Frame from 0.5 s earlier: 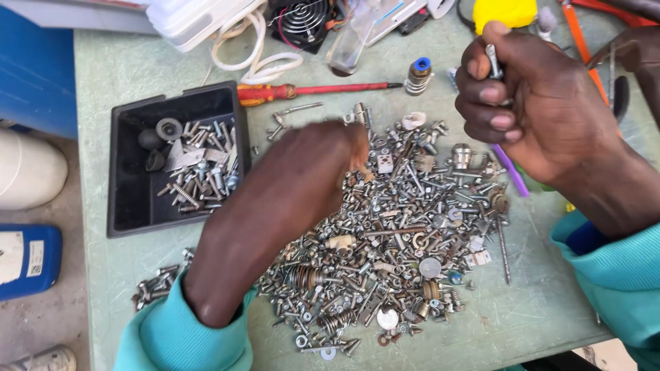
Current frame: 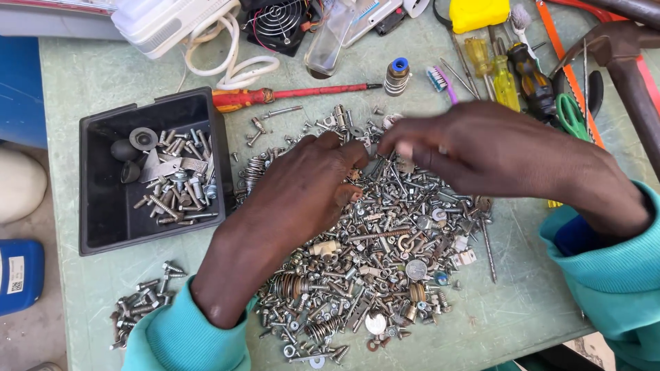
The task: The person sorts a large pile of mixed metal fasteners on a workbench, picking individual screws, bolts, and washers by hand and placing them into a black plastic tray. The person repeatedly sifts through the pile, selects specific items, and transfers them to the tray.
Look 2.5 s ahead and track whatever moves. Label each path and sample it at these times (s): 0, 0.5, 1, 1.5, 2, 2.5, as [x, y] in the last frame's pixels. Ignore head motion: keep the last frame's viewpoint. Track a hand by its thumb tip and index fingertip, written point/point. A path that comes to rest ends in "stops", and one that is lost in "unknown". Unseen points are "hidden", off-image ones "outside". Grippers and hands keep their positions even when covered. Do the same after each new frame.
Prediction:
silver screw: [443, 150] [475, 147] [483, 148] hidden hidden hidden
left hand: [355, 196]/[366, 166] [373, 221]/[383, 199] [370, 218]/[378, 199] [363, 230]/[374, 232] [367, 225]/[367, 227] [370, 232]/[376, 226]
right hand: [405, 149]/[386, 154] [447, 153]/[414, 164] [458, 162]/[423, 189] [455, 174]/[423, 207] [476, 192]/[446, 231] [499, 183]/[470, 223]

